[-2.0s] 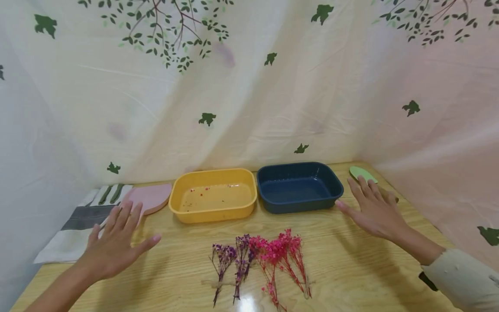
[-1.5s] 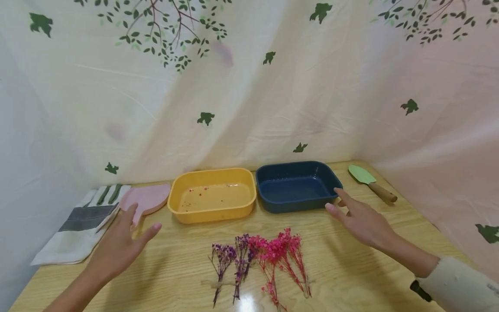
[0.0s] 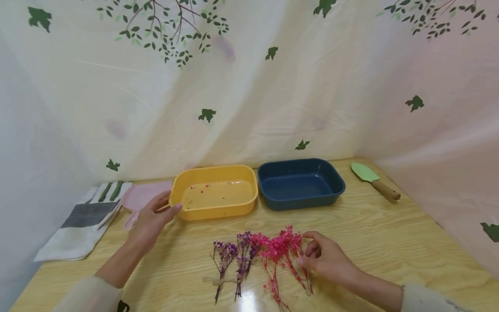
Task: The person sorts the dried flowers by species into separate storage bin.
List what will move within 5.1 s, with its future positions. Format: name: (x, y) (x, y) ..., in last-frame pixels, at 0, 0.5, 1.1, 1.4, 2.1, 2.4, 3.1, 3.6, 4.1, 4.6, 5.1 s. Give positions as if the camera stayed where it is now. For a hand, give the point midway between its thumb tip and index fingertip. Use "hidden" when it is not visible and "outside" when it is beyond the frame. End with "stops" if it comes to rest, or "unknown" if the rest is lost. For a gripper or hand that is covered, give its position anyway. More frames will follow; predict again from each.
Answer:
pink dried flower bunch: (297, 250) (300, 250) (305, 243) (306, 232) (301, 240) (302, 242) (303, 246) (306, 237) (303, 228) (299, 223) (293, 255)
pink dried flower bunch: (285, 257) (285, 257) (285, 257) (285, 257) (285, 257) (285, 257) (285, 257) (295, 253) (292, 235) (278, 222) (278, 240)
right hand: (300, 248) (300, 248) (302, 245) (306, 233) (308, 249) (309, 254) (311, 255) (313, 248) (306, 238) (301, 236) (300, 264)

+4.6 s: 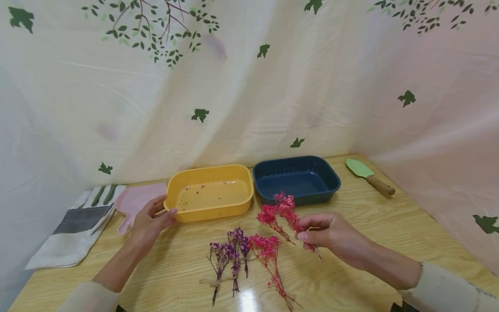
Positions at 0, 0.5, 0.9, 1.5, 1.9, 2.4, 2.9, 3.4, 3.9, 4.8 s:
pink dried flower bunch: (295, 222) (289, 254) (288, 225) (296, 227) (288, 215) (256, 189) (231, 175) (219, 176) (217, 188) (216, 191)
pink dried flower bunch: (273, 222) (273, 239) (259, 232) (264, 247) stops
right hand: (296, 234) (296, 262) (297, 242) (303, 239) (292, 226) (259, 199) (232, 183) (221, 184) (217, 183) (265, 210)

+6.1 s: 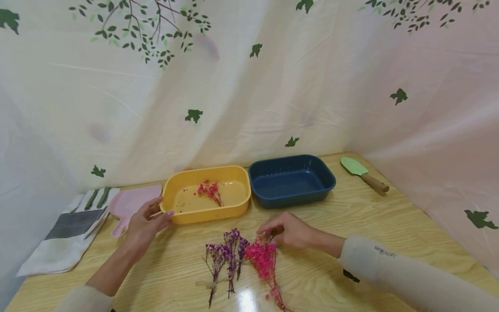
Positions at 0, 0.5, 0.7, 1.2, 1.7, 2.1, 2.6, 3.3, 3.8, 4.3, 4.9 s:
pink dried flower bunch: (260, 247) (259, 224) (260, 209) (243, 193) (220, 167) (210, 162) (204, 178) (207, 181) stops
long pink dried flower bunch: (269, 274) (269, 274) (269, 274) (269, 274) (269, 274) (269, 274) (269, 274) (269, 274) (269, 274) (263, 263) (271, 245)
right hand: (266, 239) (269, 224) (268, 216) (251, 206) (227, 181) (219, 173) (214, 172) (254, 216) (268, 257) (263, 275) (275, 255)

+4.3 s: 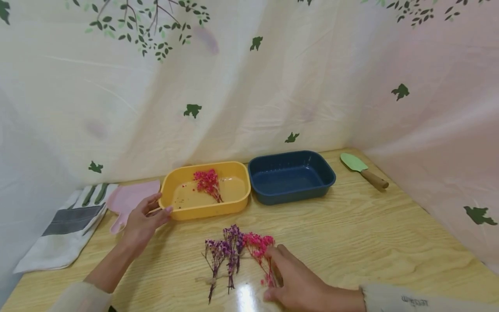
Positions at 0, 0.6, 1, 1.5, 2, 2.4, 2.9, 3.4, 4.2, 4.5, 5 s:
long pink dried flower bunch: (264, 261) (271, 243) (271, 231) (263, 217) (243, 189) (226, 172) (217, 172) (217, 179) (214, 184) stops
left hand: (167, 200) (167, 200) (167, 200) (167, 199) (167, 199) (167, 200) (167, 200) (167, 200) (166, 200) (166, 199) (152, 212)
right hand: (262, 271) (275, 251) (272, 238) (264, 220) (244, 195) (228, 179) (218, 174) (222, 181) (227, 166) (239, 166) (270, 171)

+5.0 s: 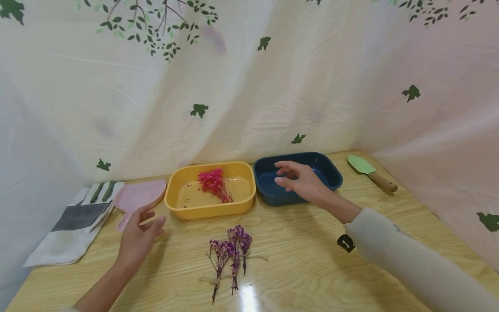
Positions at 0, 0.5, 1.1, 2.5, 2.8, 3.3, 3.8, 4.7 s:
purple dried flower bunch: (219, 263) (219, 263) (219, 263) (215, 257) (212, 251) (220, 252) (229, 262) (243, 247)
long purple dried flower bunch: (235, 254) (235, 254) (235, 254) (232, 256) (216, 243) (235, 248) (243, 273) (240, 275)
left hand: (158, 211) (180, 224) (203, 248) (214, 269) (210, 270) (217, 262) (219, 269) (240, 260)
right hand: (276, 172) (313, 166) (341, 164) (334, 174) stops

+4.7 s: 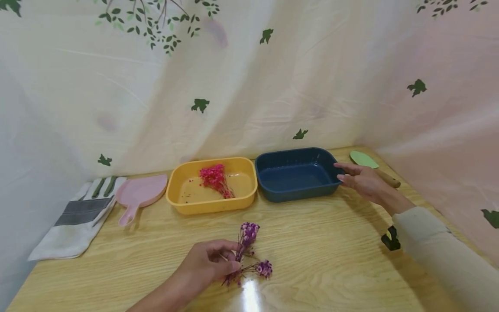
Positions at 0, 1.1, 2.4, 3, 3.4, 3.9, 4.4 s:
purple dried flower bunch: (244, 244) (269, 173) (291, 177) stops
long purple dried flower bunch: (246, 271) (246, 271) (246, 271) (246, 271) (240, 273) (239, 261) (242, 244)
small purple dried flower bunch: (247, 246) (247, 246) (247, 246) (247, 246) (247, 246) (244, 247) (263, 249)
left hand: (242, 256) (270, 179) (256, 204) (225, 257) (237, 282) (232, 279) (240, 262)

